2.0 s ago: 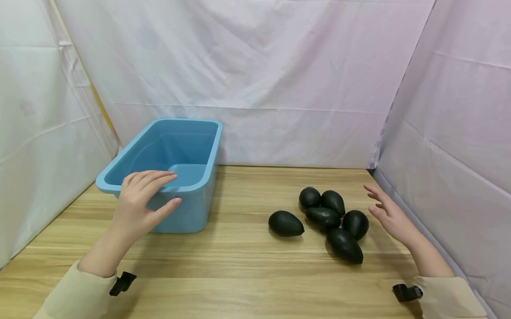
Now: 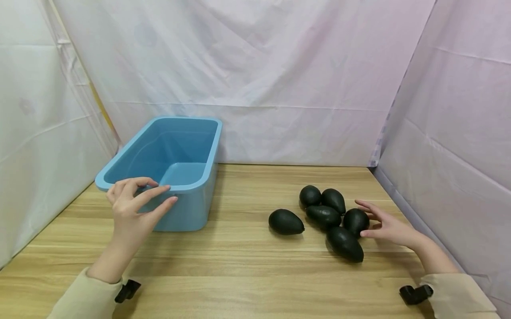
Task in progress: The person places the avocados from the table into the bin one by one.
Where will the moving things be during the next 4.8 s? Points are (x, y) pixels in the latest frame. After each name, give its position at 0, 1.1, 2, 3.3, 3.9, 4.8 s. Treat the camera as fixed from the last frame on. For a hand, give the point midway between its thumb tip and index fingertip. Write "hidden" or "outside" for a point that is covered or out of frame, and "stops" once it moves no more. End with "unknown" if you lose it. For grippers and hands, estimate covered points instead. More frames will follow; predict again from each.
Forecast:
dark green avocado: (356, 222) (356, 223) (358, 224) (362, 220) (363, 215) (357, 206)
right hand: (362, 217) (359, 221) (361, 224) (365, 218) (367, 213) (360, 204)

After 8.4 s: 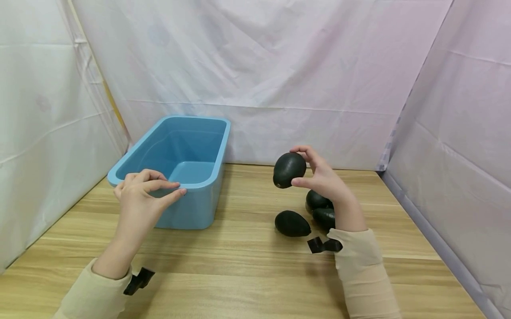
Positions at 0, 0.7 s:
dark green avocado: (289, 169) (268, 162)
right hand: (292, 167) (271, 159)

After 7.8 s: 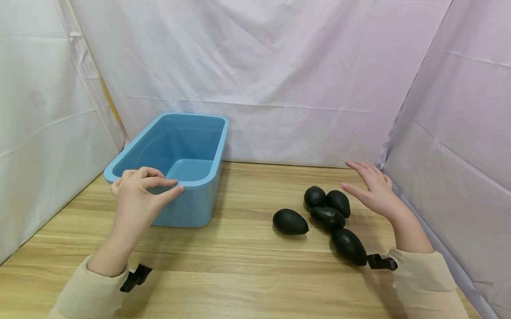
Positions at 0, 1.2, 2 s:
right hand: (348, 175) (360, 183) (354, 191)

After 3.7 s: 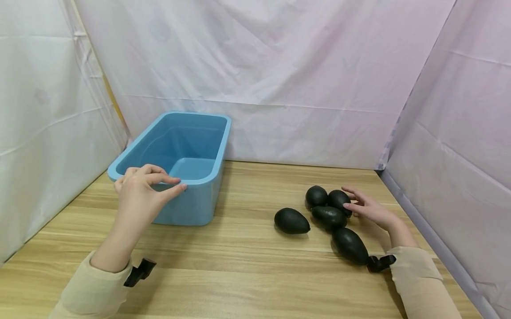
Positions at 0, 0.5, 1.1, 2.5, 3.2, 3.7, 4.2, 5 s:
dark green avocado: (339, 202) (339, 202) (340, 202) (344, 201) (347, 199) (348, 196) (346, 194) (345, 190)
right hand: (347, 197) (345, 198) (344, 198) (347, 197) (350, 194) (350, 191) (349, 189) (347, 186)

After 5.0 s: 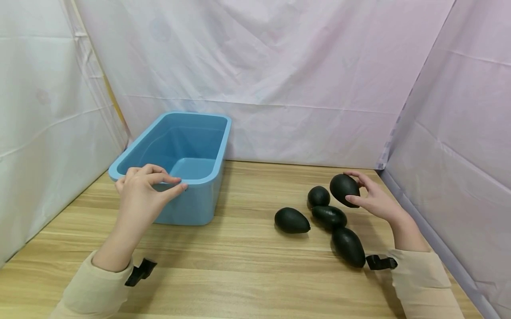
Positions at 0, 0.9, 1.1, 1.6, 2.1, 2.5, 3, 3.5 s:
dark green avocado: (345, 190) (337, 189) (333, 186) (319, 185) (308, 180) (302, 176) (296, 172) (284, 164)
right hand: (347, 185) (338, 186) (334, 183) (320, 181) (309, 177) (304, 171) (297, 167) (286, 159)

